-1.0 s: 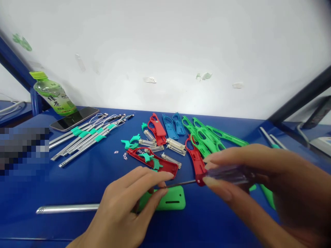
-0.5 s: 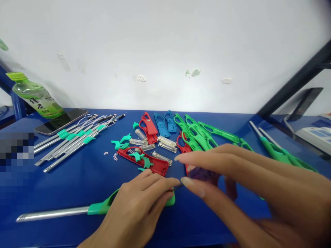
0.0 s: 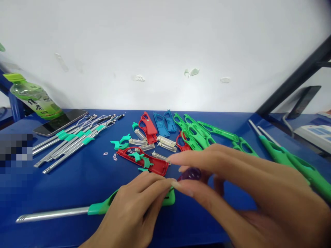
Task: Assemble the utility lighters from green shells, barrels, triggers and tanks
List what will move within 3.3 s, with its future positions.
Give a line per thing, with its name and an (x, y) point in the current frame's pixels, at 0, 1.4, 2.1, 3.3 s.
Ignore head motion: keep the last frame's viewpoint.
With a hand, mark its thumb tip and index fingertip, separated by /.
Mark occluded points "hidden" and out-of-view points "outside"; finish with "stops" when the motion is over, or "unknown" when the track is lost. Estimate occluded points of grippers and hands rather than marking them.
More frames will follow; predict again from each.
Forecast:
screwdriver with translucent purple-red handle: (190, 176) (169, 189) (179, 184) hidden
left hand: (163, 188)/(178, 190) (160, 187)/(177, 190) (161, 188)/(173, 194) (160, 188)/(173, 193)
right hand: (184, 172)/(171, 168) (180, 189)/(170, 191) (158, 190)/(184, 186) (178, 201)/(152, 195)

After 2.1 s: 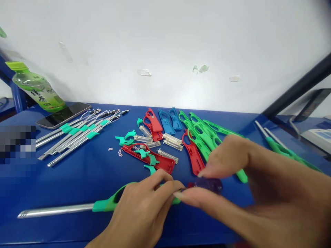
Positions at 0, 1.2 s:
right hand: (183, 192)/(206, 187) (204, 204)/(170, 195)

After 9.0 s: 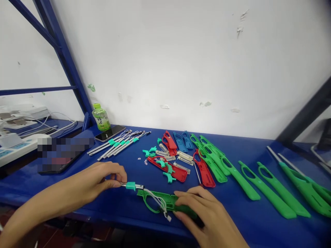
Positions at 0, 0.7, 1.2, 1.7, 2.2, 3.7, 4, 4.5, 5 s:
metal barrel with teal collar and wires: (130, 161) (128, 188) (131, 191) (133, 190) (133, 188) (133, 187) stops

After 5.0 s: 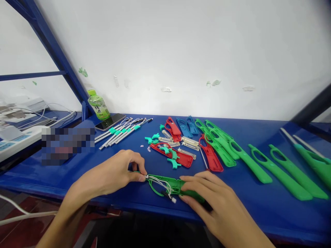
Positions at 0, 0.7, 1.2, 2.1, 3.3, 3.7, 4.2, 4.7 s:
teal plastic trigger: (165, 149) (165, 149) (165, 149) (165, 149) (166, 149) (160, 147) (158, 185) (164, 185)
left hand: (146, 178)/(142, 179) (145, 176)/(144, 179) (149, 175)/(144, 180) (148, 175)/(142, 181) (159, 148)/(157, 149) (152, 144)/(152, 149) (147, 174)/(148, 182) (152, 176)/(154, 184)
right hand: (183, 193)/(181, 195) (182, 195)/(180, 189) (173, 192)/(172, 189) (174, 192)/(172, 188) (175, 192)/(179, 195) (178, 189)/(177, 192) stops

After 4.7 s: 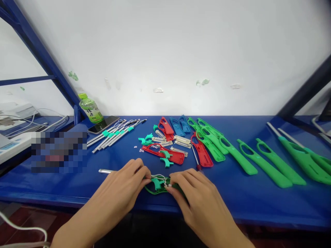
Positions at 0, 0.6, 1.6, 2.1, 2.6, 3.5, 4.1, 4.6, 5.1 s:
left hand: (145, 176)/(148, 183) (141, 179)/(143, 187) (152, 175)/(154, 184) (151, 175)/(154, 184) (151, 174)/(154, 184) (146, 173)/(156, 175) (142, 173)/(156, 174) (143, 175)/(155, 176) (152, 182)/(155, 182)
right hand: (169, 185)/(169, 188) (170, 183)/(169, 187) (172, 184)/(172, 188) (173, 184)/(173, 189) (173, 182)/(170, 187) (173, 186)/(170, 189) (168, 192)/(166, 192) (172, 186)/(168, 187) (173, 183)/(168, 188)

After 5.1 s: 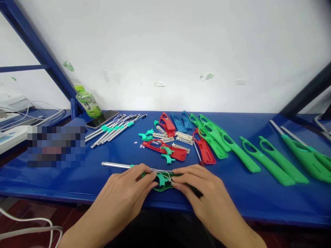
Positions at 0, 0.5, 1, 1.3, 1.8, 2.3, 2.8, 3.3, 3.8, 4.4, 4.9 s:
metal barrel with teal collar and wires: (134, 167) (133, 168) (132, 169) (131, 169) (130, 170) (131, 172) (129, 177) stops
left hand: (154, 179)/(157, 179) (146, 177)/(158, 181) (146, 180)/(159, 182) (139, 182)/(158, 182) (149, 180)/(158, 180) (135, 173)/(141, 168) (134, 176)/(142, 176) (136, 176)/(149, 173) (128, 177)/(149, 174) (131, 178)/(150, 176) (136, 178)/(145, 178)
right hand: (176, 180)/(170, 185) (177, 181)/(173, 188) (177, 182)/(170, 185) (176, 188)/(169, 180) (172, 187)/(169, 184) (173, 187)/(171, 177) (174, 185)/(171, 174) (174, 185)/(171, 176) stops

